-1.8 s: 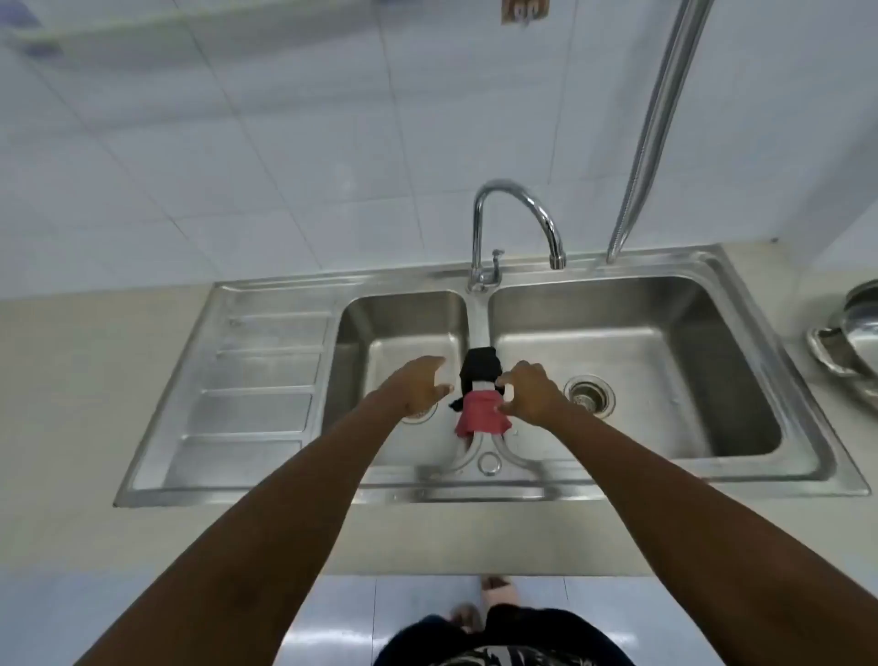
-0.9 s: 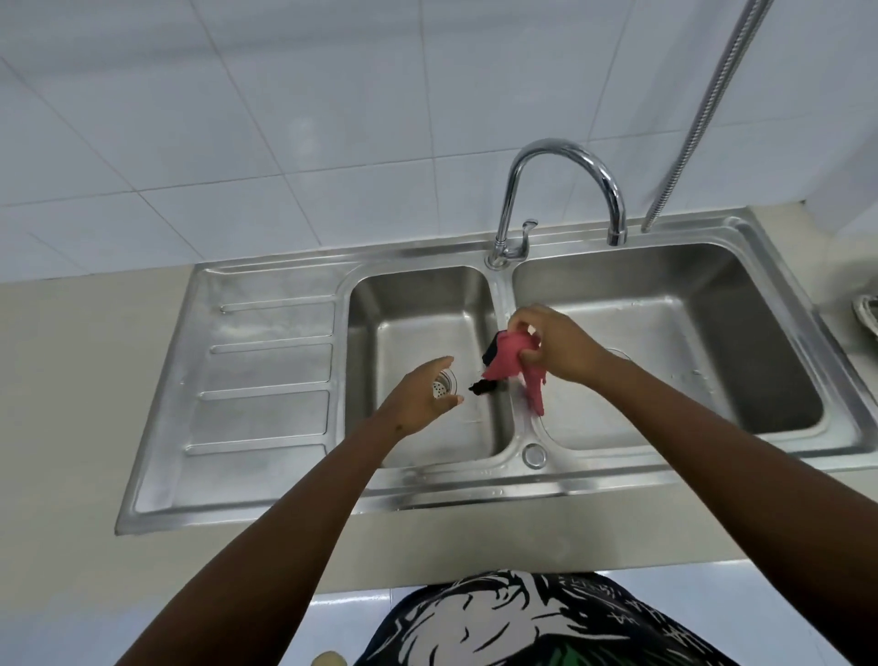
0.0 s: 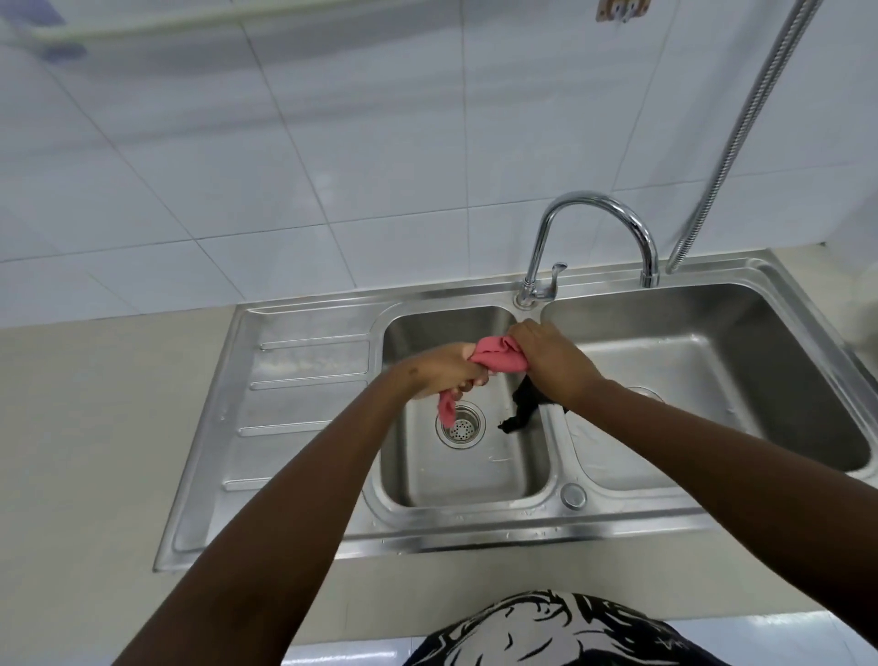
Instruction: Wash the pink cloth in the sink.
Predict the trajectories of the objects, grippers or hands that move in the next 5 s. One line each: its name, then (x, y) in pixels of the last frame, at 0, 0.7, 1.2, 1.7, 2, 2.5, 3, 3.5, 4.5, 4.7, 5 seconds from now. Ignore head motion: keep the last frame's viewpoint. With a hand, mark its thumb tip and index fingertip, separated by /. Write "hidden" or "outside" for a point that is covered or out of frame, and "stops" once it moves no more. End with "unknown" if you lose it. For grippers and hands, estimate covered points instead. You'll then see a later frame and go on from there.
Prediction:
pink cloth: (495, 356) (479, 350) (479, 349) (479, 339) (471, 334) (481, 335) (484, 336) (487, 362) (519, 343) (501, 363) (476, 339)
left hand: (483, 379)/(488, 375) (470, 349)/(456, 370) (473, 357)/(459, 366) (472, 344)/(456, 360) (461, 346)/(464, 358) (453, 335)/(452, 334) (466, 341)/(457, 337) (451, 331)/(461, 320) (429, 304)/(440, 309) (449, 350)/(422, 342) (405, 314)/(385, 331)
right hand: (534, 371)/(520, 348) (501, 365)/(499, 344) (497, 357)/(510, 350) (496, 346)/(506, 342) (514, 330)/(501, 323) (493, 357)/(512, 359) (481, 359)/(492, 358) (515, 321)/(520, 347) (532, 309)/(549, 312) (569, 306)/(565, 302) (574, 285)/(584, 300)

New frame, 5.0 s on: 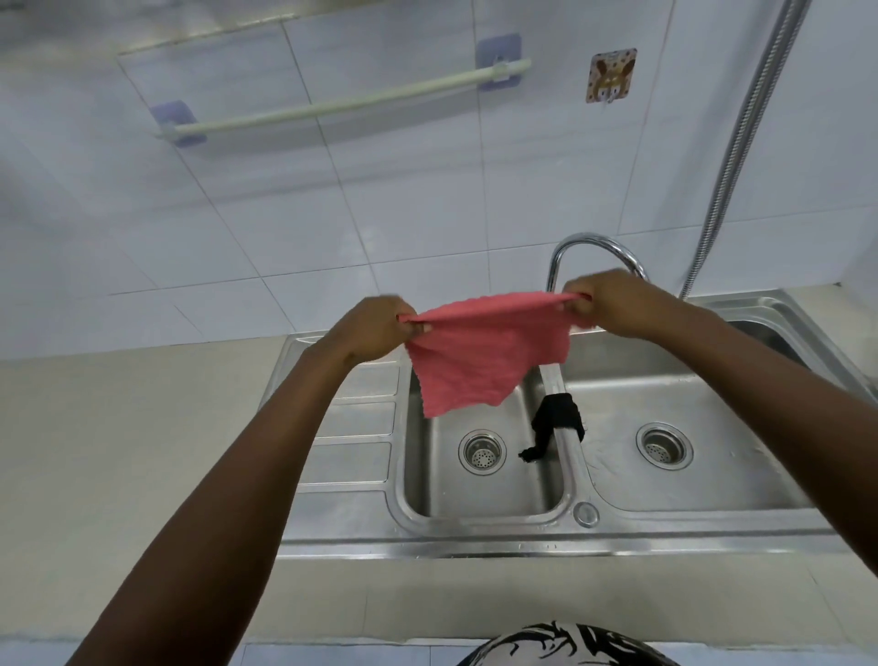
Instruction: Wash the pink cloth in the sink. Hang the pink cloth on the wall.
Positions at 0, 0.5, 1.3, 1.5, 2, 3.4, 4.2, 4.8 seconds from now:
pink cloth: (484, 346) (500, 378) (447, 319) (417, 281) (355, 134) (304, 158) (291, 159) (291, 159)
left hand: (427, 326)/(410, 340) (424, 350)/(416, 358) (327, 284)/(335, 290) (286, 246)/(297, 242) (256, 100)/(257, 72) (156, 144)/(191, 115) (173, 162)/(178, 114) (344, 206)/(348, 179)
right hand: (567, 303)/(576, 316) (575, 326)/(583, 341) (523, 253)/(512, 268) (475, 199)/(462, 209) (386, 48)/(392, 56) (344, 97)/(349, 109) (344, 119)/(337, 93) (425, 191)/(415, 157)

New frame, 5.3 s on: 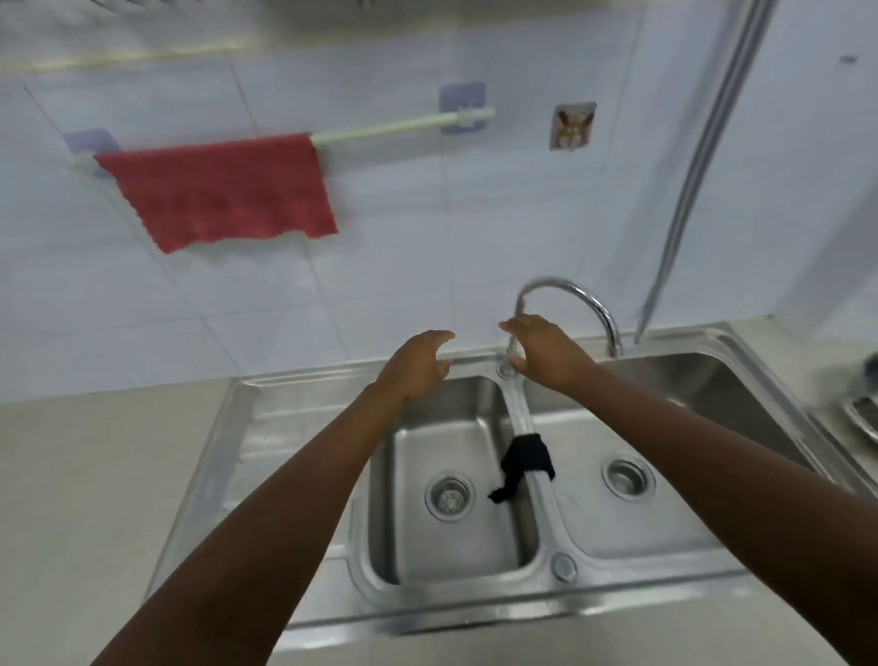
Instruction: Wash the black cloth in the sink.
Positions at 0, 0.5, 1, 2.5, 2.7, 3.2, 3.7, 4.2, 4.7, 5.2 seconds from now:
black cloth: (524, 459) (524, 459) (515, 450) (487, 397) (478, 388) (466, 376) (464, 380) (470, 369) (463, 369) (471, 365)
left hand: (447, 360)/(449, 333) (475, 425)/(476, 404) (461, 441)/(462, 423) (480, 408)/(462, 415) (470, 398)/(451, 402) (460, 376)/(454, 398) (445, 380)/(432, 379) (446, 370)/(434, 366) (448, 383)/(442, 391) (425, 367)/(433, 360)
right hand: (511, 360)/(504, 326) (529, 435)/(527, 411) (530, 451)/(529, 441) (523, 405)/(514, 384) (507, 396)/(506, 388) (497, 381)/(486, 365) (482, 401)/(492, 388) (485, 394)/(491, 396) (495, 376)/(494, 370) (479, 398)/(488, 397)

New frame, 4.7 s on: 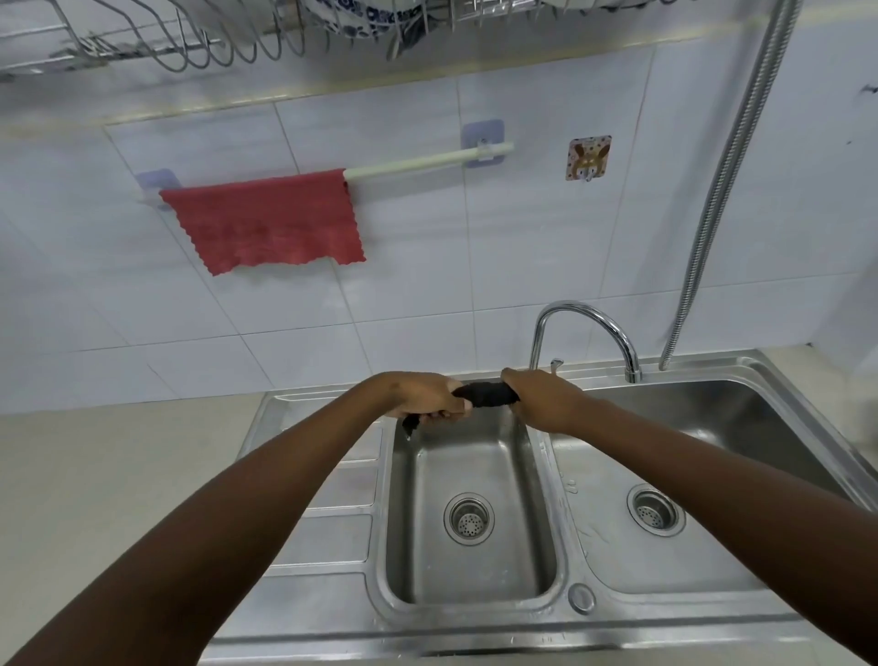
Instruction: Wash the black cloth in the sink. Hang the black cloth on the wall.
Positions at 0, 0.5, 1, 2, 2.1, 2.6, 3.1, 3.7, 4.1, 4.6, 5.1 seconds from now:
black cloth: (484, 394) (491, 390) (490, 407) (486, 414) (491, 424) (498, 413) (507, 436) (495, 412) (491, 423) (459, 412) (377, 227)
left hand: (469, 407)/(463, 414) (448, 391)/(455, 384) (463, 393)/(461, 396) (476, 400)/(483, 407) (498, 437)/(479, 415) (464, 402)/(483, 400) (472, 435)/(462, 411) (389, 357)/(399, 365) (376, 363)/(387, 368) (348, 353)/(359, 362) (247, 150)/(254, 162)
right hand: (516, 402)/(514, 396) (498, 422)/(507, 422) (510, 400)/(515, 421) (533, 335)/(530, 349) (522, 341)/(521, 354) (519, 338)/(516, 350) (560, 363)/(550, 369) (594, 369)/(589, 379) (589, 369)/(577, 374) (564, 342)/(560, 358) (496, 128)/(479, 122)

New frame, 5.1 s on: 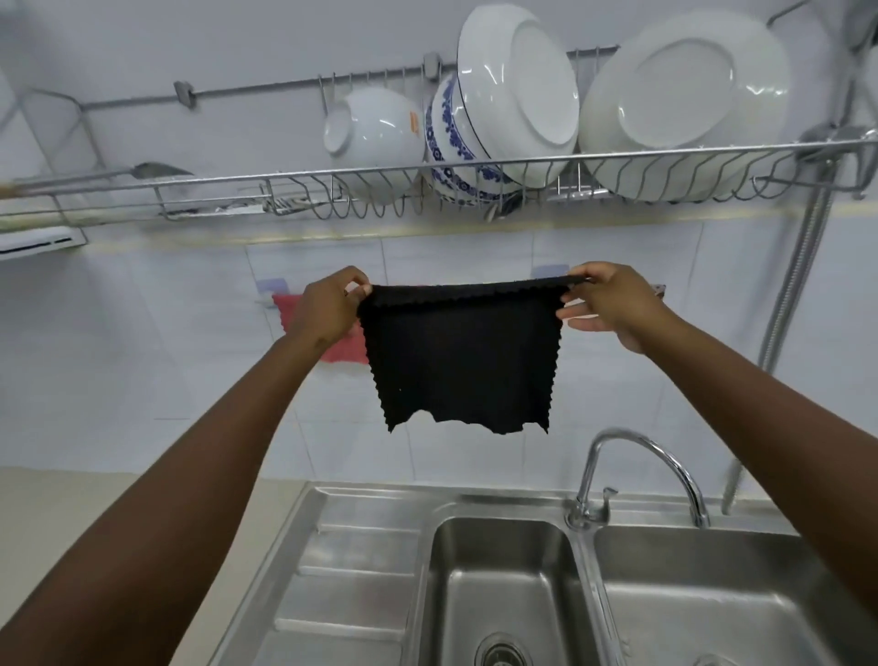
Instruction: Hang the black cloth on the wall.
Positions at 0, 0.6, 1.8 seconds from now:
black cloth: (462, 354) (450, 328) (458, 329)
left hand: (365, 283)/(368, 292) (392, 289)/(398, 289) (371, 315)/(384, 303)
right hand: (574, 286)/(560, 280) (514, 292)/(516, 291) (528, 296)/(532, 297)

